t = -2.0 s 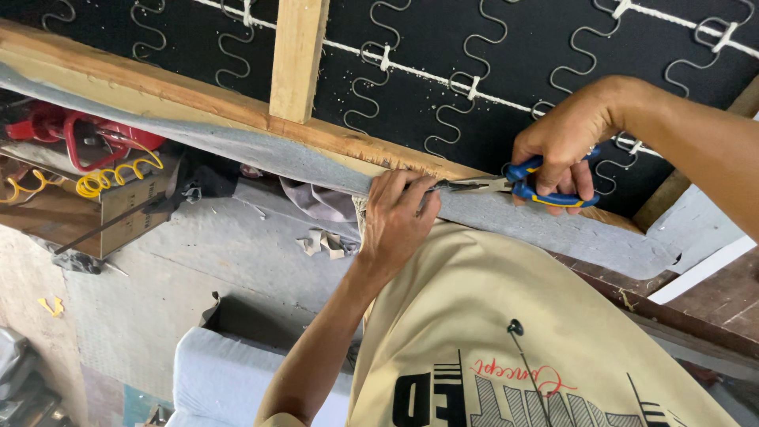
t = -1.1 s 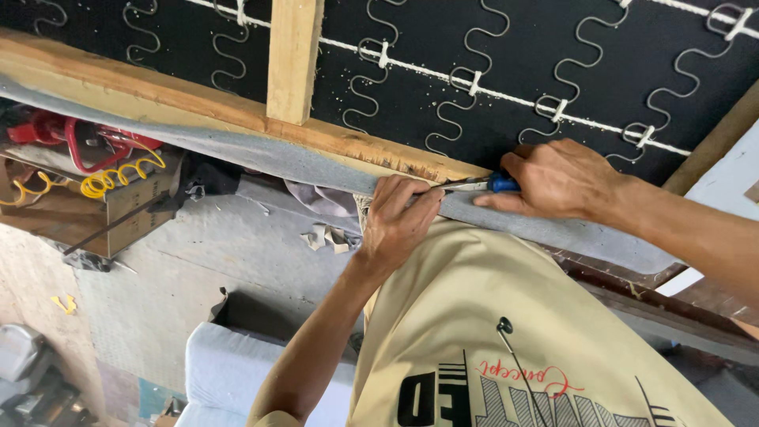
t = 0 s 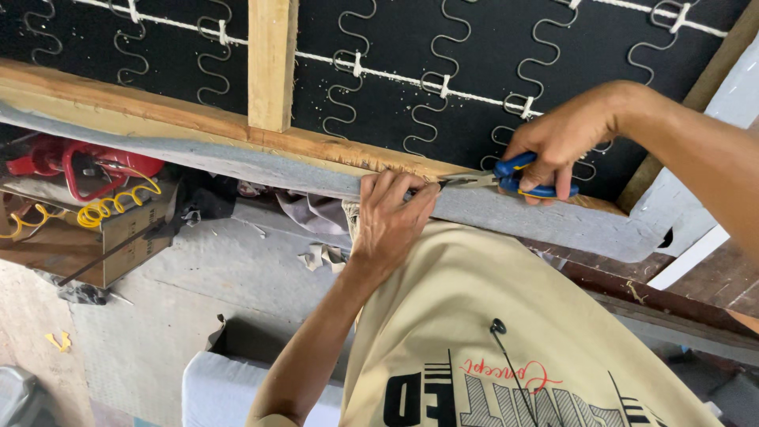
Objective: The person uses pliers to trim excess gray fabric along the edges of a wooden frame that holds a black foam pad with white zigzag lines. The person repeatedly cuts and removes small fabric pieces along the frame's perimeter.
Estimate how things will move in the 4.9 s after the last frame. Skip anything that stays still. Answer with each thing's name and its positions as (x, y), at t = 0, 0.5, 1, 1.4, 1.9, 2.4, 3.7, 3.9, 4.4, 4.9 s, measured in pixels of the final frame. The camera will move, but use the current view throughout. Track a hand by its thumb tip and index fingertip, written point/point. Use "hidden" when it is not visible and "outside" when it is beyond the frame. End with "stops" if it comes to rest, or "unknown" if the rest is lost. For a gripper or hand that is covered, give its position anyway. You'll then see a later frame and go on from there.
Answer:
blue and yellow needle-nose pliers: (503, 179) (484, 173) (486, 176) (522, 193) (516, 186) (491, 176) (530, 193) (512, 177) (514, 181) (547, 199)
gray upholstery fabric on the frame: (467, 205) (465, 205) (476, 205) (479, 215) (480, 214) (479, 213) (490, 218) (487, 214) (490, 215) (496, 217)
left hand: (436, 201)/(438, 186) (437, 200)/(440, 191) (437, 210)/(439, 201) (446, 209)/(445, 192) (443, 206)/(447, 196) (444, 206)/(449, 197) (452, 206)/(457, 200) (453, 209)/(461, 199) (455, 214)/(466, 207) (464, 214)/(468, 198)
right hand: (516, 195)/(519, 200) (482, 195)/(519, 184) (487, 193)/(497, 156) (537, 213)/(530, 201) (537, 198)/(541, 202) (492, 198)/(539, 184) (541, 209)/(521, 192) (511, 191)/(521, 181) (509, 204)/(520, 164) (567, 213)/(550, 193)

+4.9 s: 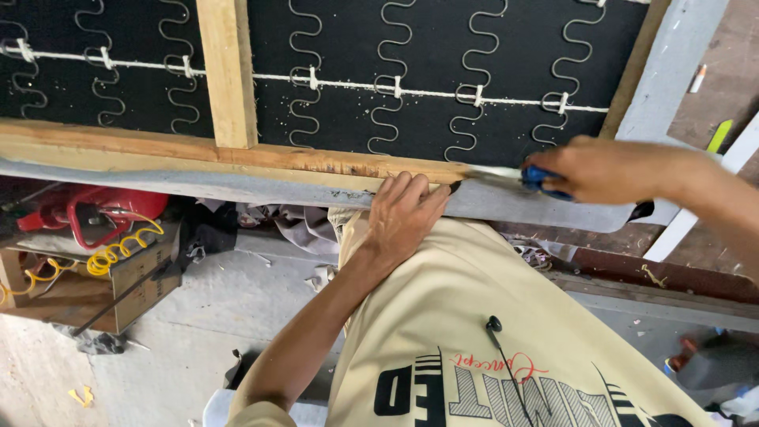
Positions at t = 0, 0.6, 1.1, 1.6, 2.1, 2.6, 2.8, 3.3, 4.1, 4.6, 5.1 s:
blue and yellow needle-nose pliers: (527, 178) (505, 173) (499, 170) (498, 169) (501, 186) (527, 251) (524, 247) (494, 246) (480, 234) (498, 246) (485, 239)
gray upholstery fabric on the frame: (477, 200) (473, 205) (476, 202) (475, 204) (481, 212) (493, 206) (491, 208) (505, 211) (514, 211) (517, 211) (523, 213)
left hand: (446, 202)/(447, 186) (445, 200)/(449, 190) (448, 204)/(448, 199) (447, 202)/(449, 200) (440, 221)/(448, 211) (462, 215)/(463, 197) (464, 199)/(466, 192) (465, 209)/(477, 197) (472, 222)/(489, 206) (473, 218)/(489, 202) (479, 226)/(495, 211)
right hand: (546, 187)/(529, 172) (514, 183)/(512, 175) (495, 190)/(515, 157) (494, 191)/(514, 158) (517, 194)/(519, 170) (520, 274)/(509, 263) (518, 269)/(506, 255) (490, 268)/(483, 256) (471, 241)/(474, 227) (493, 262)/(491, 258) (474, 241)/(477, 241)

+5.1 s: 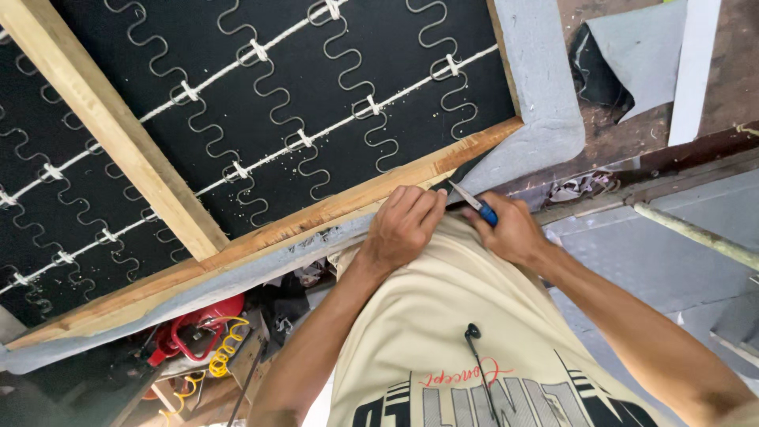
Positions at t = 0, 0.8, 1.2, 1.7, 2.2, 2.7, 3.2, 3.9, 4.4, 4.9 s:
blue and yellow needle-nose pliers: (482, 208) (504, 200) (496, 206) (504, 214) (520, 187) (504, 191) (523, 211) (552, 172) (522, 189) (515, 206)
gray upholstery fabric on the frame: (474, 179) (473, 181) (485, 173) (492, 170) (494, 167) (511, 152) (506, 154) (520, 161) (547, 152) (545, 148)
left hand: (439, 213)/(444, 192) (450, 194)/(456, 169) (457, 198)/(462, 174) (463, 202)/(468, 176) (474, 178)/(478, 154) (484, 183)/(490, 162) (490, 170)/(491, 146) (501, 169)/(506, 148) (513, 188)/(522, 168) (511, 167)/(511, 155)
right hand: (470, 215)/(476, 212) (503, 219)/(500, 206) (481, 211)/(494, 213) (498, 225)/(493, 205) (520, 209)/(520, 195) (488, 189)/(494, 192) (508, 228)/(503, 201) (555, 200)/(565, 203) (507, 182)/(517, 189) (498, 210)/(491, 202)

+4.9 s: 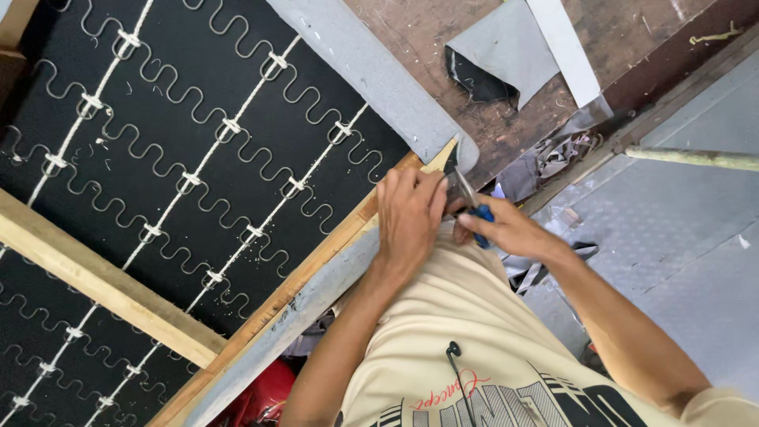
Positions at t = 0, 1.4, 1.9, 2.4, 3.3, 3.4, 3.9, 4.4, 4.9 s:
blue and yellow needle-nose pliers: (476, 209) (528, 197) (523, 195) (519, 177) (462, 179) (464, 181) (519, 242) (522, 182) (454, 192)
gray upholstery fabric on the frame: (466, 159) (455, 170) (474, 160) (453, 170) (443, 191) (440, 192) (443, 185) (431, 173) (435, 207)
left hand: (444, 186)/(441, 175) (442, 169)/(446, 157) (479, 190)/(477, 179) (438, 214)/(443, 193) (436, 226)/(439, 195) (442, 228)/(438, 198) (471, 236)/(475, 219) (437, 231)/(442, 199) (414, 264)/(416, 229)
right hand: (461, 219)/(455, 213) (515, 213)/(522, 200) (510, 203)/(512, 193) (508, 204)/(503, 173) (457, 190)/(459, 197) (466, 181)/(460, 195) (527, 259)/(511, 261) (515, 206)/(507, 181) (447, 206)/(455, 193)

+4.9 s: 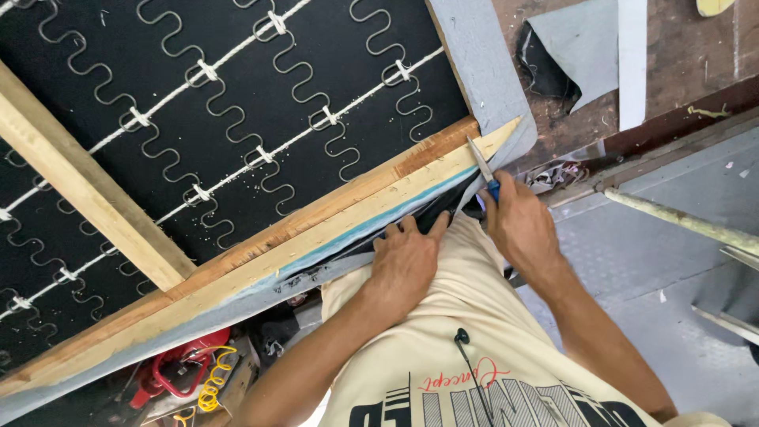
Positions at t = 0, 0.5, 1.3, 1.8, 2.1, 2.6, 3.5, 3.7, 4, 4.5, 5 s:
blue and yellow needle-nose pliers: (492, 185) (508, 176) (463, 229) (425, 253) (424, 262) (424, 259) (448, 230) (448, 227) (460, 230) (463, 228) (457, 235)
gray upholstery fabric on the frame: (468, 196) (456, 202) (424, 204) (419, 213) (418, 217) (416, 215) (417, 216) (431, 207) (435, 208) (440, 208) (417, 209)
left hand: (429, 249)/(440, 213) (410, 256)/(417, 248) (408, 227)/(408, 209) (407, 227)/(404, 206) (407, 228)/(407, 209) (407, 225)/(406, 206) (397, 238)/(399, 218) (403, 245)/(412, 227) (409, 239)/(411, 223) (409, 250)/(412, 233) (394, 240)/(392, 223)
right hand: (481, 198)/(491, 187) (504, 187)/(508, 168) (444, 239)/(445, 219) (431, 248)/(419, 234) (426, 259)/(417, 242) (418, 247)/(415, 241) (418, 235)/(431, 224) (426, 232)/(437, 227) (431, 234)/(446, 222) (443, 236)/(451, 221) (427, 238)/(441, 226)

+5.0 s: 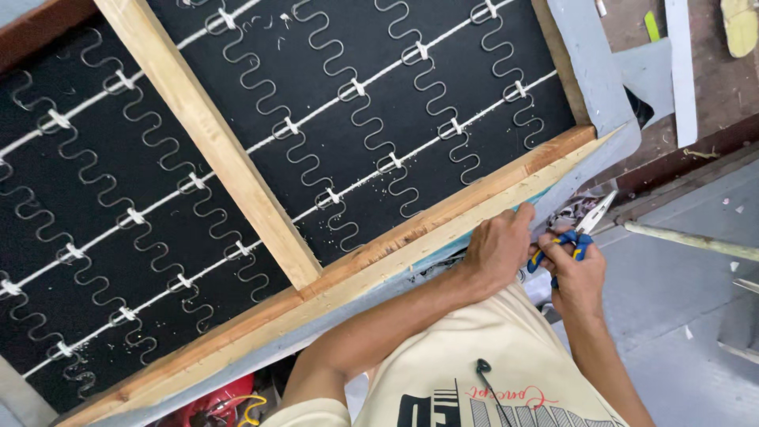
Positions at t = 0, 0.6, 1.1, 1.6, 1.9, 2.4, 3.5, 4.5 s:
blue and yellow needle-nose pliers: (576, 237) (582, 229) (581, 242) (601, 273) (607, 288) (622, 267) (652, 131) (650, 128)
gray upholstery fabric on the frame: (543, 209) (557, 212) (550, 225) (540, 231) (568, 224) (616, 205) (683, 147) (697, 141)
left hand: (529, 234)/(529, 217) (544, 246)/(544, 224) (542, 246)/(541, 229) (530, 247)/(535, 222) (541, 255)/(558, 225) (597, 243)/(616, 218) (668, 150)/(665, 131) (685, 153)/(681, 138)
right hand: (544, 242)/(556, 230) (551, 240)/(560, 230) (548, 247)/(560, 243) (565, 278)/(581, 269) (587, 296)/(592, 286) (610, 276)/(605, 269) (636, 139)/(660, 114) (635, 136)/(659, 111)

